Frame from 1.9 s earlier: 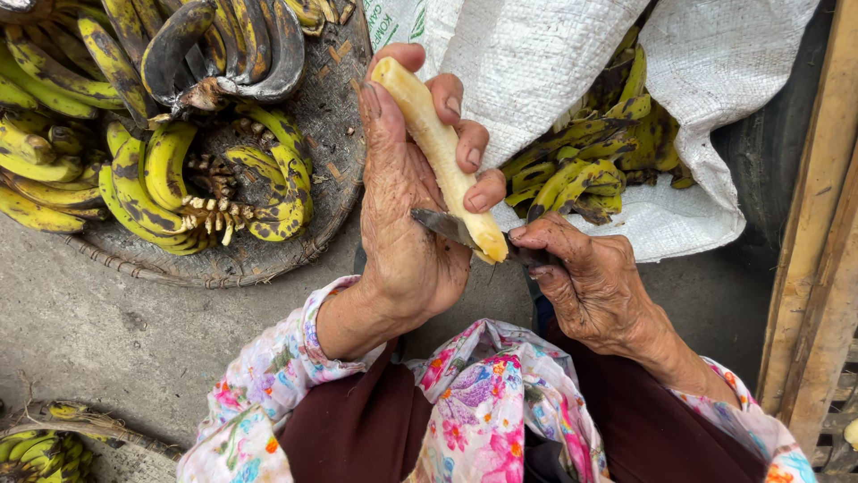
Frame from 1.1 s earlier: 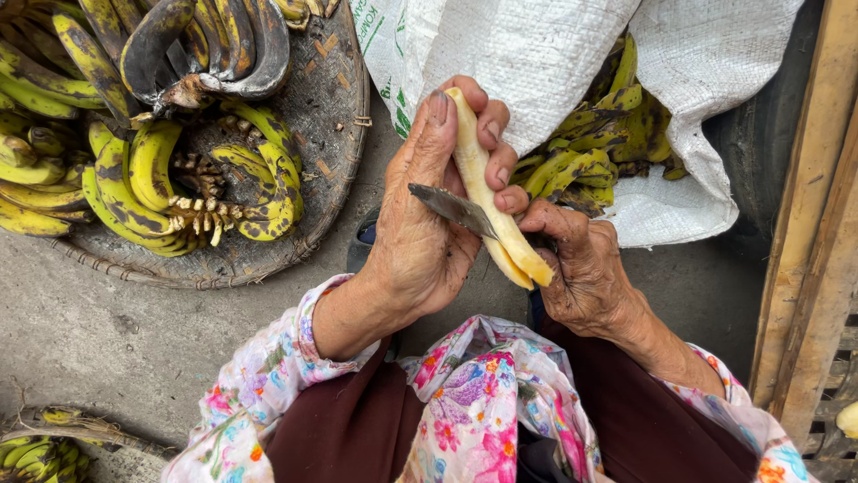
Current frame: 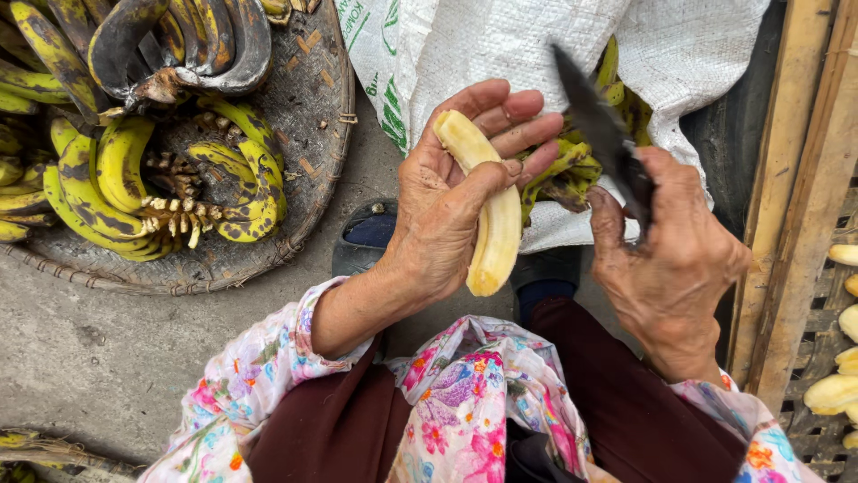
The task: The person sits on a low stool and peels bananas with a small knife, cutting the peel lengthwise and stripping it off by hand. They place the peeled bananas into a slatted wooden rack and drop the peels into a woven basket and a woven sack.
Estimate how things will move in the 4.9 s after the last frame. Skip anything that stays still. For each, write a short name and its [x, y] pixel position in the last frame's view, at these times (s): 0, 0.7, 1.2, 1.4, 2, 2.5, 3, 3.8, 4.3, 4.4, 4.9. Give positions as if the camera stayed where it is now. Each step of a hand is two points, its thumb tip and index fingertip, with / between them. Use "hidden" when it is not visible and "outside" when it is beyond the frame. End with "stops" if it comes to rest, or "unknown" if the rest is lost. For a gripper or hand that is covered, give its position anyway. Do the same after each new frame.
dark-bladed knife: [610, 141] [669, 233] [710, 297] [726, 322] [508, 236] [551, 200] [761, 166] [557, 167] [610, 160] [644, 148] [654, 171]
spotted yellow-green banana: hidden hidden [138, 203] [168, 174] [472, 215] [500, 270] [392, 129] [530, 187] [508, 212] [510, 214] [451, 213]
left hand: [521, 167]/[504, 103] [308, 230]/[253, 177] [161, 197]/[142, 168] [167, 190]/[167, 153] [469, 223]/[494, 202] [530, 314]/[496, 237] [347, 136]/[383, 103] [522, 200]/[525, 130] [542, 262]/[536, 141] [535, 249]/[532, 135] [450, 148]/[447, 72]
right hand: [588, 199]/[620, 161] [703, 267]/[701, 230] unknown

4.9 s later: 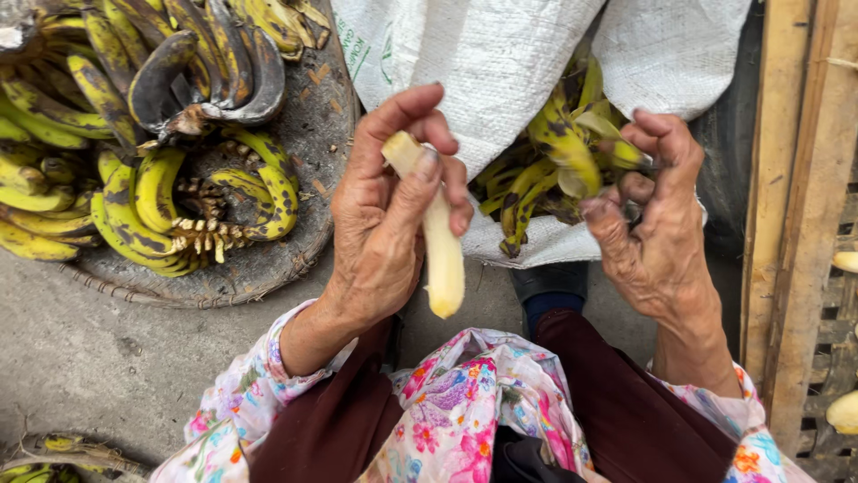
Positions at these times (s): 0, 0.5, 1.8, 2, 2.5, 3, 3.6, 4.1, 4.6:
dark-bladed knife: [641, 181] [507, 233] [442, 241] [443, 224] [429, 180] [622, 123] hidden hidden hidden
spotted yellow-green banana: [437, 225] [399, 166] [456, 227] [465, 225] [474, 224] [468, 200] hidden hidden hidden
spotted yellow-green banana: [283, 204] [283, 204] [283, 204] [283, 204] [283, 204] [283, 204] [283, 204] [283, 204] [166, 179]
left hand: [432, 166]/[431, 98] [321, 111]/[354, 56] [390, 145]/[423, 154] [391, 141]/[426, 162] [361, 160]/[436, 179] [487, 153]/[473, 107] [227, 150]/[158, 117] [300, 232]/[252, 197] [212, 191]/[197, 176]
right hand: [604, 193]/[646, 147] [562, 277]/[534, 240] [506, 255]/[504, 235] [501, 247]/[508, 222] [502, 237]/[509, 198] [563, 184]/[587, 134] [772, 225]/[781, 174] unknown

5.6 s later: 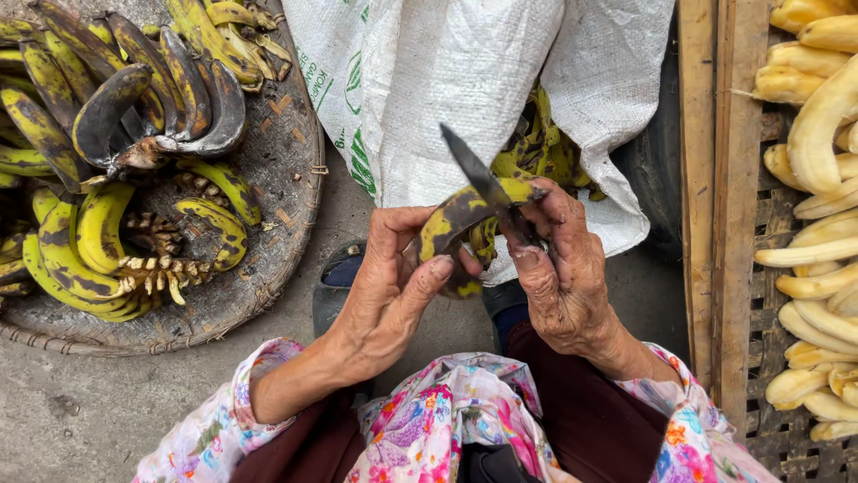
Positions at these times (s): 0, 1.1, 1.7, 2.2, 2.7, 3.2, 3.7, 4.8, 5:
dark-bladed knife: [496, 199] [695, 205] [522, 245] [647, 153] [550, 184] [543, 199] [605, 171] [512, 234] [489, 185]
spotted yellow-green banana: [463, 215] [270, 160] [358, 187] [411, 203] [435, 184] [465, 201] [461, 236] [404, 223] [438, 242]
left hand: [445, 265]/[443, 222] [279, 150]/[308, 131] [478, 259]/[499, 181] [456, 219]/[431, 187] [395, 180]/[399, 120] [442, 198]/[453, 139] [491, 263]/[477, 149] [283, 163]/[364, 173] [351, 188]/[415, 189]
right hand: [521, 247]/[532, 182] [672, 238]/[635, 195] [507, 242]/[514, 208] [581, 198]/[561, 192] [515, 258]/[513, 201] [513, 244]/[504, 219] [524, 232]/[520, 213] [505, 275]/[508, 212] [463, 265]/[468, 204]

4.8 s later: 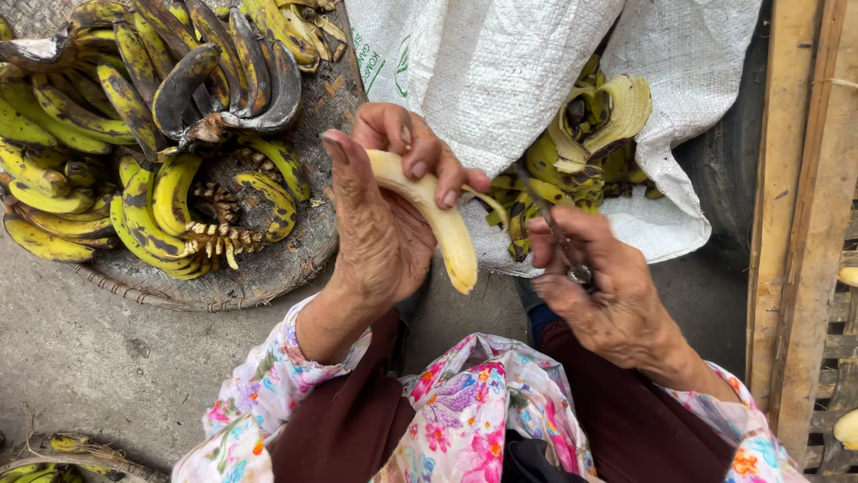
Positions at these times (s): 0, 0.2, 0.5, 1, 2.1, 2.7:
dark-bladed knife: [554, 228] [534, 175] [556, 164] [734, 169] [466, 271] [441, 246]
spotted yellow-green banana: [436, 208] [467, 230] [476, 236] [450, 242] [413, 205] [449, 230]
left hand: [322, 140]/[403, 155] [386, 168]/[454, 174] [402, 169]/[473, 190] [400, 135]/[447, 157] [315, 148]/[373, 156] [369, 150]/[415, 180]
right hand: [542, 271]/[552, 205] [500, 257]/[510, 194] [498, 241]/[507, 183] [600, 226]/[623, 182] [519, 292]/[504, 261] [502, 266]/[496, 239]

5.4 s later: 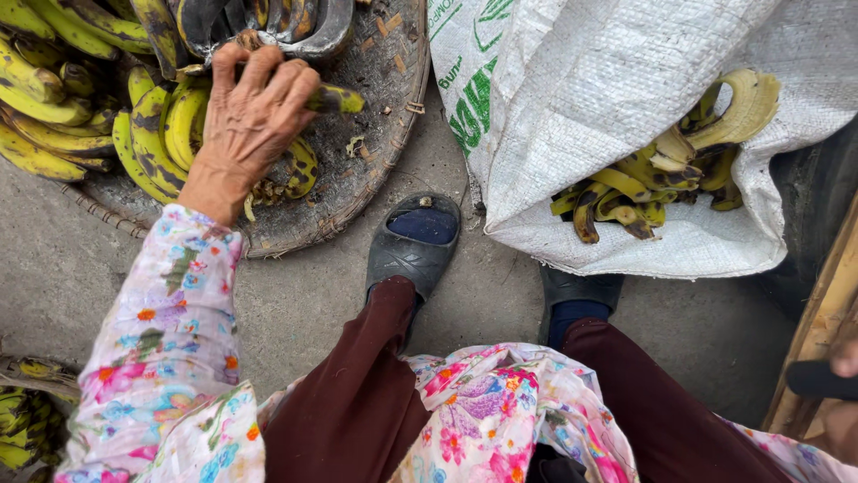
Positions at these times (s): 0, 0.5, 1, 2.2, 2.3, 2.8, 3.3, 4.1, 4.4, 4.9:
dark-bladed knife: hidden [589, 239] [581, 212] [726, 191] [731, 201] outside outside [674, 190] [709, 181] [765, 182]
spotted yellow-green banana: [322, 98] [531, 182] [593, 242] [649, 232] [648, 240] [591, 171] [555, 164] [596, 236] [581, 238] [562, 227]
left hand: [322, 91]/[310, 66] [508, 208]/[526, 168] [575, 268]/[589, 209] [614, 268]/[624, 202] [613, 268]/[627, 213] [560, 191]/[549, 133] [496, 130]/[529, 82] [595, 280]/[605, 180] [573, 267]/[590, 166] [518, 175]/[499, 160]

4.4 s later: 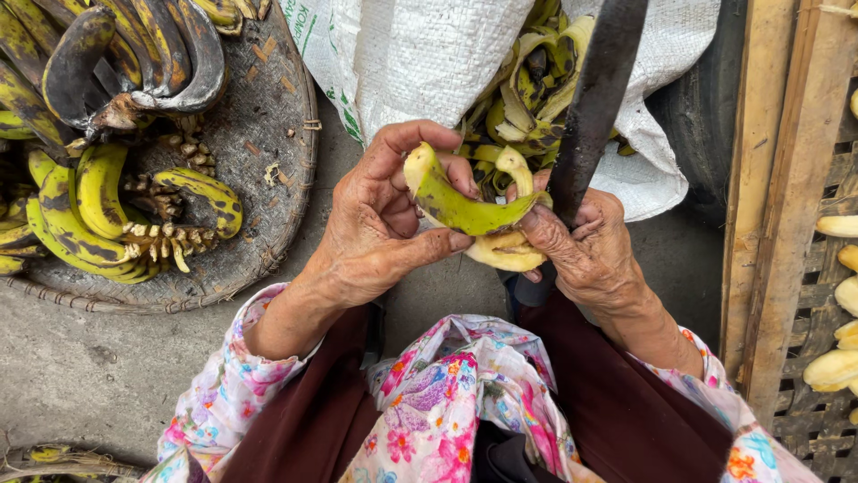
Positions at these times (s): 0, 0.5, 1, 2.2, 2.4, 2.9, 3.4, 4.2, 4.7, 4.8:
dark-bladed knife: [587, 127] [632, 117] [433, 264] [451, 235] [442, 220] [479, 228] [501, 178] [574, 195] [614, 204] [621, 206]
spotted yellow-green banana: [463, 215] [388, 216] [414, 215] [409, 192] [417, 199] [416, 195] [472, 195] hidden hidden hidden
spotted yellow-green banana: [217, 195] [217, 195] [217, 195] [217, 195] [217, 195] [217, 195] [217, 195] [217, 195] [201, 199] [193, 201]
left hand: [464, 244]/[452, 144] [348, 174]/[339, 163] [283, 113]/[350, 149] [313, 121]/[396, 174] [325, 131]/[406, 185] [372, 180]/[424, 174] [430, 209]/[482, 132] [115, 146]/[74, 115] [184, 194]/[174, 163] [185, 204]/[158, 164]
right hand: [532, 217]/[516, 201] [595, 171]/[585, 132] [496, 278]/[490, 197] [508, 269]/[497, 224] [495, 255]/[491, 214] [486, 240]/[480, 185] [489, 238]/[535, 153] unknown

